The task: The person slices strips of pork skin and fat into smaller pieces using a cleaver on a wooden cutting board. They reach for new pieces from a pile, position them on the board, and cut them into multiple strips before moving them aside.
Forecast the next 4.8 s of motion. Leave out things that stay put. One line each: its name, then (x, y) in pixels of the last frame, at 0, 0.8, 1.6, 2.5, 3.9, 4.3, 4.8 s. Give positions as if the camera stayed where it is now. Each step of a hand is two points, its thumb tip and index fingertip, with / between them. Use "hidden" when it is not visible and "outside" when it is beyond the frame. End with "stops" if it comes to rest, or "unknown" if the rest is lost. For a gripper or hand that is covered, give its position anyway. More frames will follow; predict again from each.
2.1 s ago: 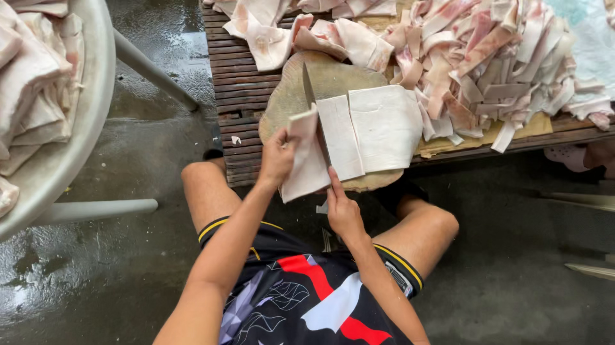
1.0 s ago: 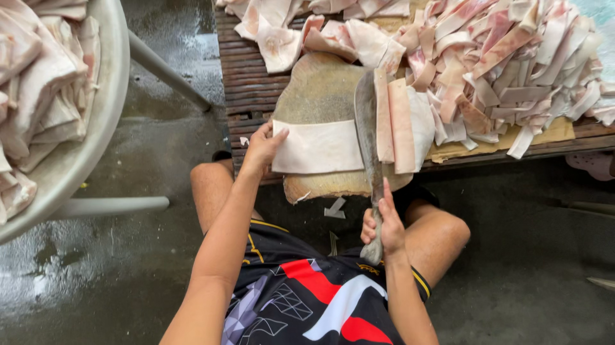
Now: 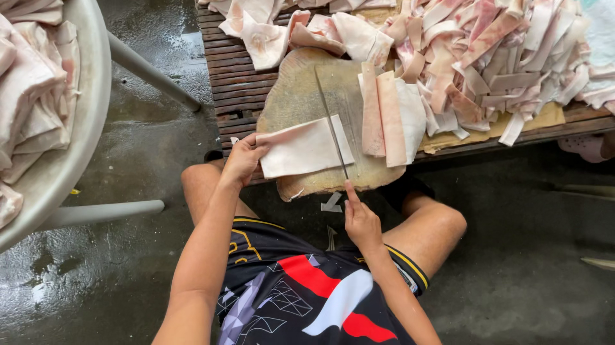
long steel cleaver knife: (332, 129) (334, 141) (339, 130) (331, 137) (419, 103) (315, 145) (328, 135)
rectangular slab of pork skin: (304, 148) (303, 163) (302, 158) (308, 158) (309, 155) (310, 163) (313, 155)
left hand: (268, 149)/(272, 141) (279, 151)/(283, 145) (287, 152)/(290, 144) (294, 145)/(293, 141) (294, 148)/(297, 134) (285, 144)/(282, 132) (271, 148)/(268, 148)
right hand: (354, 206)/(360, 187) (348, 207)/(350, 186) (353, 200)/(358, 178) (355, 206)/(356, 182) (392, 241)/(411, 218) (335, 209)/(335, 185) (356, 219)/(350, 207)

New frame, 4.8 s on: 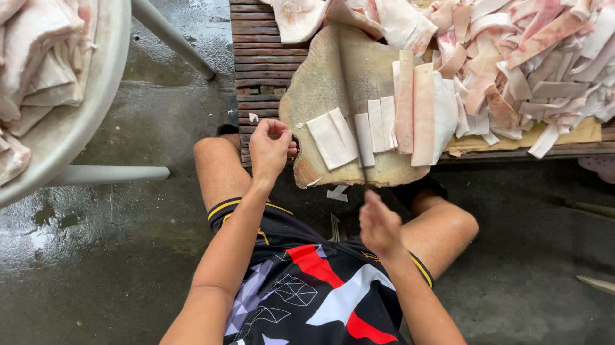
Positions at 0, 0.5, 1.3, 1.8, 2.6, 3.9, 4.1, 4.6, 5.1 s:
long steel cleaver knife: (352, 120) (362, 121) (370, 131) (334, 120) (324, 115) (432, 122) (435, 126) (413, 114) (415, 115)
bunch of short pork skin strips: hidden hidden hidden (352, 134) (352, 134) (342, 146) (337, 145) (329, 136) (335, 150)
left hand: (289, 128)/(286, 126) (330, 126)/(315, 104) (327, 130)/(321, 118) (313, 132)/(325, 122) (336, 168)/(338, 162) (343, 130)/(374, 125) (348, 128)/(373, 123) (294, 131)/(339, 129) (324, 144)/(353, 142)
right hand: (371, 211)/(366, 198) (362, 203)/(369, 178) (355, 207)/(378, 182) (340, 206)/(349, 182) (327, 200)/(335, 178) (390, 195)/(410, 176) (394, 193)/(413, 176) (383, 187)/(401, 167) (380, 188)/(398, 170)

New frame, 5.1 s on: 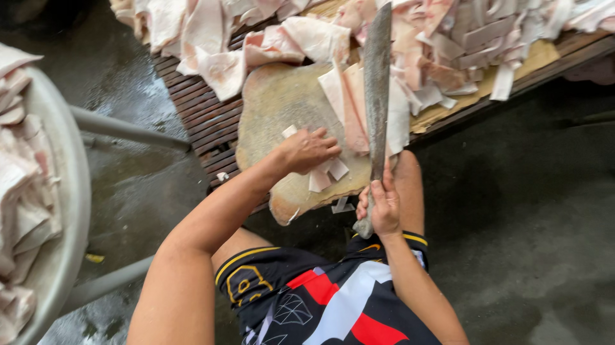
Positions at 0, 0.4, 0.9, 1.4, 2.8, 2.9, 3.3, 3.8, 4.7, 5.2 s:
long steel cleaver knife: (377, 103) (363, 107) (489, 49) (441, 53) (341, 126) (352, 126) (352, 80) (373, 66) (337, 84) (310, 129)
rectangular slab of pork skin: (347, 107) (347, 107) (347, 107) (362, 74) (319, 159) (317, 162) (317, 157) (314, 158) (315, 150) (311, 151)
bunch of short pork skin strips: (321, 165) (322, 154) outside hidden hidden hidden hidden hidden hidden hidden
left hand: (310, 162)/(335, 149) (313, 156)/(315, 147) (433, 17)/outside (346, 81)/(341, 73) (285, 166)/(285, 158) (285, 166)/(284, 158) (288, 164)/(287, 157) (291, 161)/(288, 154) (310, 169)/(314, 175) (315, 173)/(319, 181)
right hand: (374, 183)/(386, 159) (373, 183)/(381, 156) (456, 128)/(468, 107) (429, 143)/(441, 118) (377, 195)/(373, 174) (380, 191)/(378, 167) (384, 205)/(389, 186) (389, 202)/(395, 175) (382, 209)/(386, 179) (354, 198)/(350, 175)

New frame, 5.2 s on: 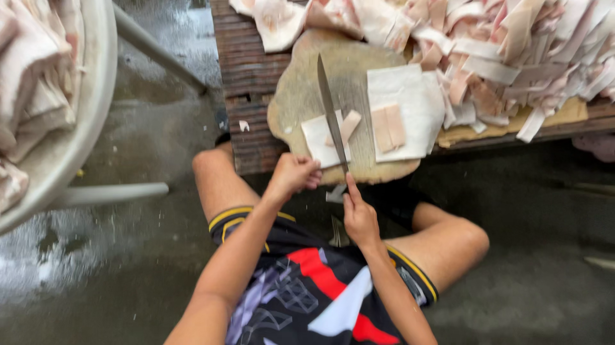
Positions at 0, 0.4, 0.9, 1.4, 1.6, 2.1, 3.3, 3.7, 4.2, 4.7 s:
long steel cleaver knife: (332, 117) (406, 82) (353, 116) (453, 113) (406, 114) (437, 94) (379, 112) (413, 115) (351, 121) (362, 125)
rectangular slab of pork skin: (323, 141) (323, 141) (336, 139) hidden hidden hidden hidden hidden hidden hidden
wide sheet of pork skin: (406, 109) (406, 109) (406, 109) (406, 109) (406, 109) (406, 109) (344, 109) (360, 123) (348, 133) (351, 135)
bunch of short pork skin strips: hidden hidden (371, 132) (351, 120) (341, 116) (395, 85) hidden hidden hidden hidden
left hand: (318, 162)/(319, 170) (312, 161)/(312, 166) (326, 129)/(312, 122) (378, 129)/(360, 93) (346, 129)/(333, 109) (399, 102)/(393, 72) (313, 104)/(311, 94) (349, 100)/(352, 85) (308, 116)/(307, 109) (310, 118)/(310, 113)
right hand: (347, 197)/(352, 174) (379, 220)/(399, 203) (356, 200)/(363, 177) (407, 193)/(432, 176) (387, 192)/(405, 171) (410, 181)/(424, 158) (381, 197)/(389, 171) (395, 212)/(416, 184) (356, 195)/(362, 170) (371, 201)/(379, 179)

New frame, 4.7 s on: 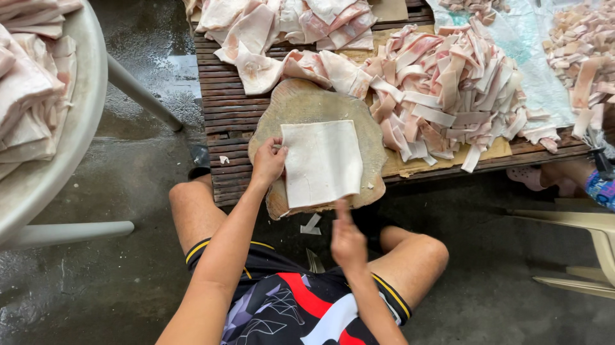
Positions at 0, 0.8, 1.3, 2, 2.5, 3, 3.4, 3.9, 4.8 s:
long steel cleaver knife: (333, 153) (336, 156) (334, 158) (321, 147) (322, 179) (325, 185) (321, 172) (316, 164) (307, 145)
wide sheet of pork skin: (322, 163) (323, 166) (318, 162) (310, 156) (310, 156) (304, 155) (303, 155) (285, 156) (279, 158)
left hand: (285, 148)/(284, 143) (292, 150)/(287, 144) (290, 147)/(285, 141) (294, 135)/(290, 132) (293, 133)/(289, 133) (288, 134)/(286, 134) (287, 135)/(285, 134) (283, 134)/(281, 131) (278, 147)/(281, 145)
right hand: (344, 221)/(350, 200) (339, 222)/(346, 199) (336, 222)/(347, 198) (324, 214)/(331, 192) (344, 251)/(344, 226) (348, 257)/(348, 233) (341, 241)/(341, 216) (330, 229)/(333, 205) (312, 217)/(318, 194)

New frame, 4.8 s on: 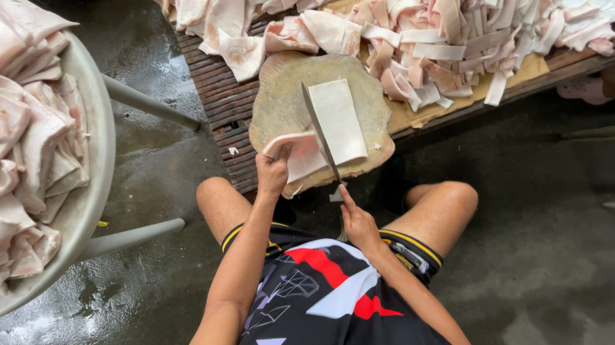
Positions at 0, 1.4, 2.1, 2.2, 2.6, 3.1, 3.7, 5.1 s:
long steel cleaver knife: (321, 136) (390, 92) (369, 83) (355, 87) (334, 121) (321, 137) (339, 94) (362, 113)
wide sheet of pork skin: (296, 155) (297, 159) (307, 156) (306, 155) (307, 162) (310, 161) (312, 156) hidden
left hand: (290, 147)/(294, 143) (272, 169)/(272, 164) (289, 160)/(290, 154) (286, 159)/(287, 153) (287, 161)/(288, 154) (292, 157)/(293, 151) (295, 157)/(296, 156) (315, 165)/(339, 140)
right hand: (343, 208)/(344, 185) (366, 213)/(376, 199) (374, 202)/(382, 177) (366, 205)/(376, 189) (355, 188)/(354, 166) (346, 199)/(344, 178) (353, 209)/(363, 191) (369, 185)/(376, 161)

